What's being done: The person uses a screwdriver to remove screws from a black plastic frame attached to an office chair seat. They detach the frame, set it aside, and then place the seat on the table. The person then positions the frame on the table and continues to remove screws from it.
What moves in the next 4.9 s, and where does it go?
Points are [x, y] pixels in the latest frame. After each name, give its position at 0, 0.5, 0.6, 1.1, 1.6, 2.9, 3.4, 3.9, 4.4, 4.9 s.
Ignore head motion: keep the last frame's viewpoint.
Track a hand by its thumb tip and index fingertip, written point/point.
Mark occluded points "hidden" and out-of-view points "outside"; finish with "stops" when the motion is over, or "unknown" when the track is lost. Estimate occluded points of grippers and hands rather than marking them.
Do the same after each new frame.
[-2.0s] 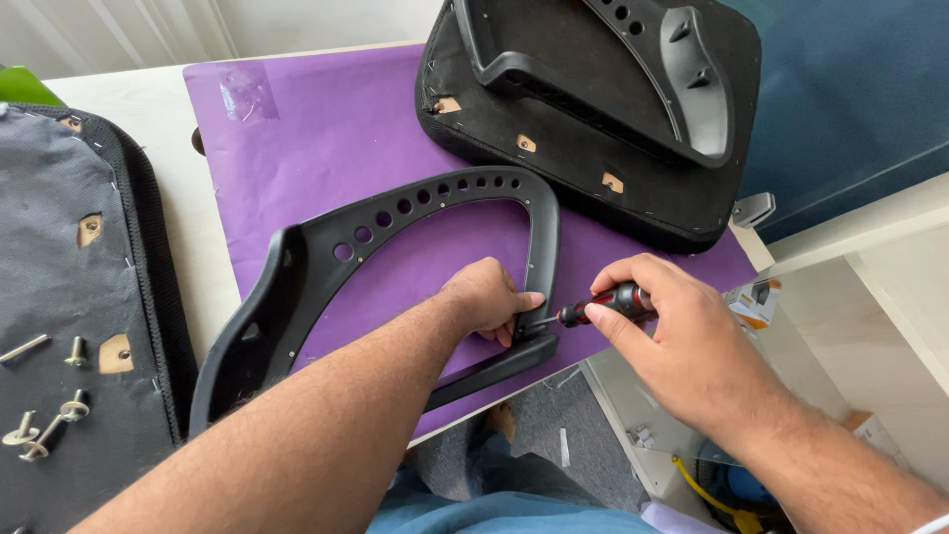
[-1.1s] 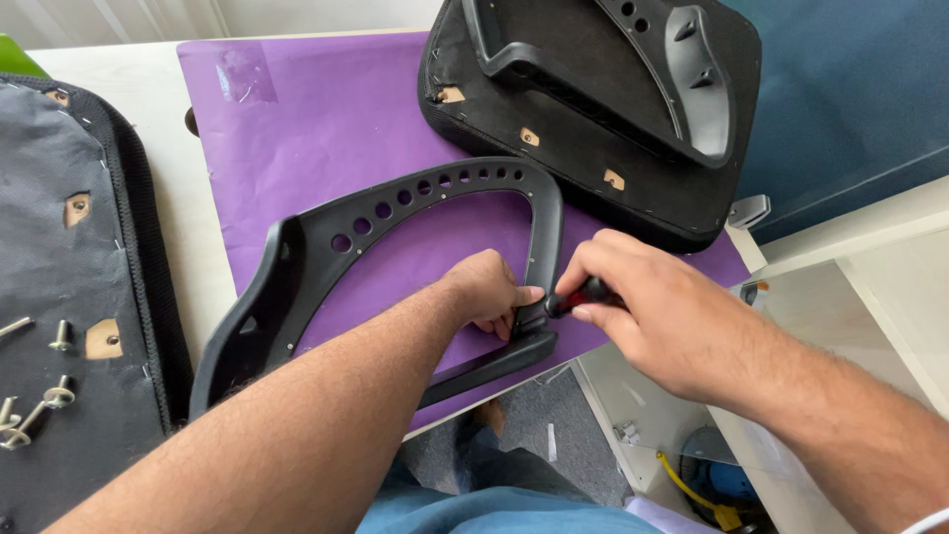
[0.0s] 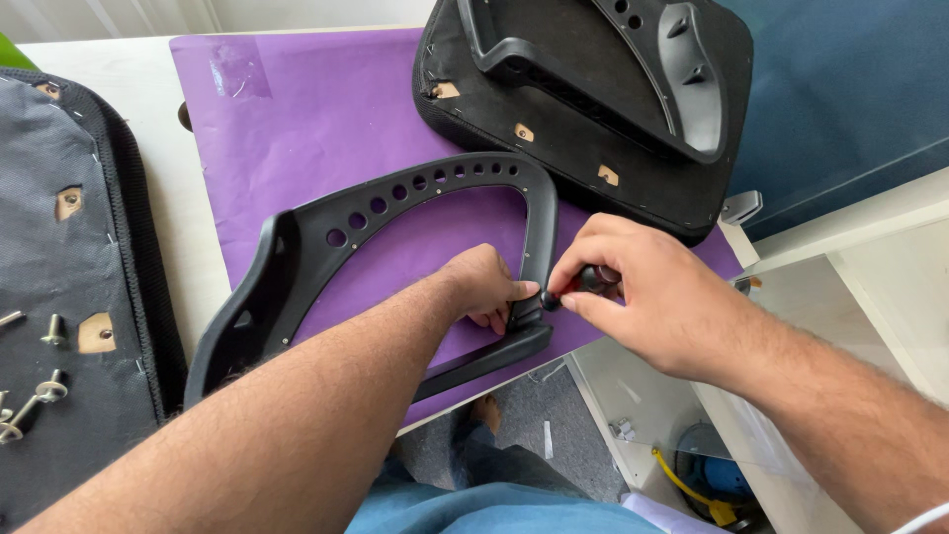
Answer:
black and red screwdriver: [572, 286] [574, 271] [575, 277] [575, 283] [572, 274] [602, 262] [601, 247] [596, 249] [627, 265] [633, 252]
small silver screw: hidden hidden hidden hidden hidden [528, 300] [498, 275] [447, 287] [407, 296] [418, 290]
left hand: [536, 290]/[511, 312] [536, 288]/[511, 310] [536, 289]/[511, 311] [536, 287]/[509, 309] [536, 288]/[509, 312] [517, 285]/[512, 305] [477, 301]/[476, 289] [447, 298]/[447, 292] [412, 307]/[391, 284] [513, 287]/[496, 269]
right hand: [570, 306]/[559, 292] [572, 292]/[568, 257] [572, 290]/[546, 267] [557, 306]/[543, 290] [548, 294]/[545, 258] [612, 272]/[610, 253] [628, 249]/[625, 225] [624, 249]/[619, 226] [658, 266]/[660, 243] [657, 254]/[657, 236]

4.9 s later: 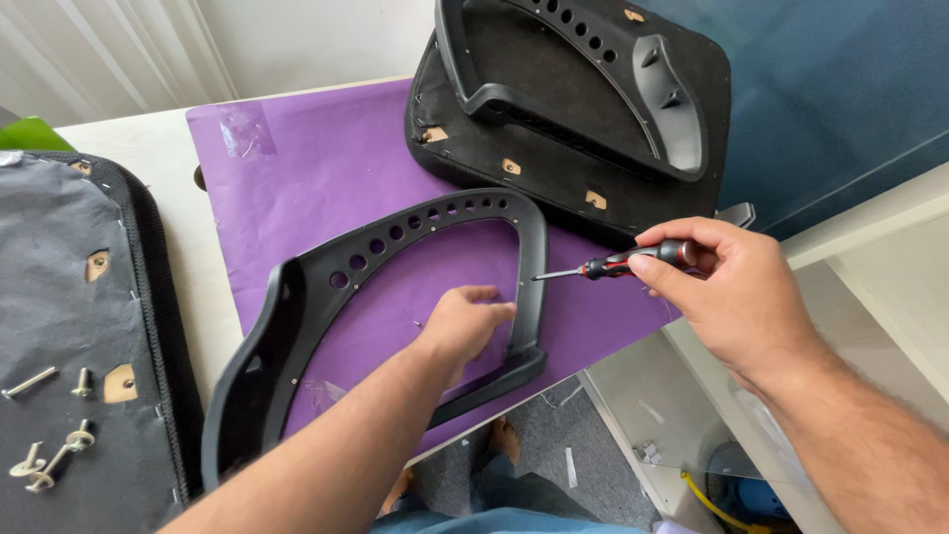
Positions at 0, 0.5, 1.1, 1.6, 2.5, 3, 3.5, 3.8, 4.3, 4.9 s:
black and red screwdriver: [614, 266] [599, 264] [586, 265] [567, 251] [557, 243] [558, 240] [557, 243] [549, 252] [551, 257] [560, 253]
left hand: [512, 308]/[495, 292] [531, 293]/[525, 293] [528, 291]/[520, 291] [530, 291]/[521, 289] stops
right hand: [635, 265]/[635, 248] [612, 268]/[616, 250] [596, 269]/[599, 253] [565, 251]/[570, 237] [565, 259]/[561, 238] [545, 255]/[560, 243] [551, 255]/[562, 244] [559, 271]/[541, 253] [560, 246]/[574, 226] [574, 265]/[570, 256]

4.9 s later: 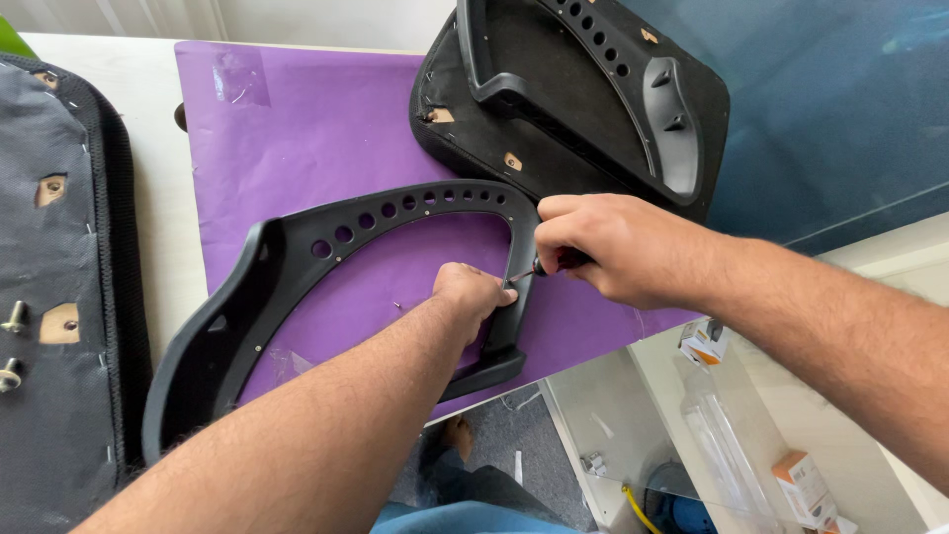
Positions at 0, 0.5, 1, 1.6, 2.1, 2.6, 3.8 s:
right hand: [567, 279]/[565, 269] [553, 258]/[561, 239] [543, 246]/[567, 227] [547, 289]/[551, 262] [553, 284]/[573, 277] [545, 264]/[575, 282] [546, 299]/[540, 268]

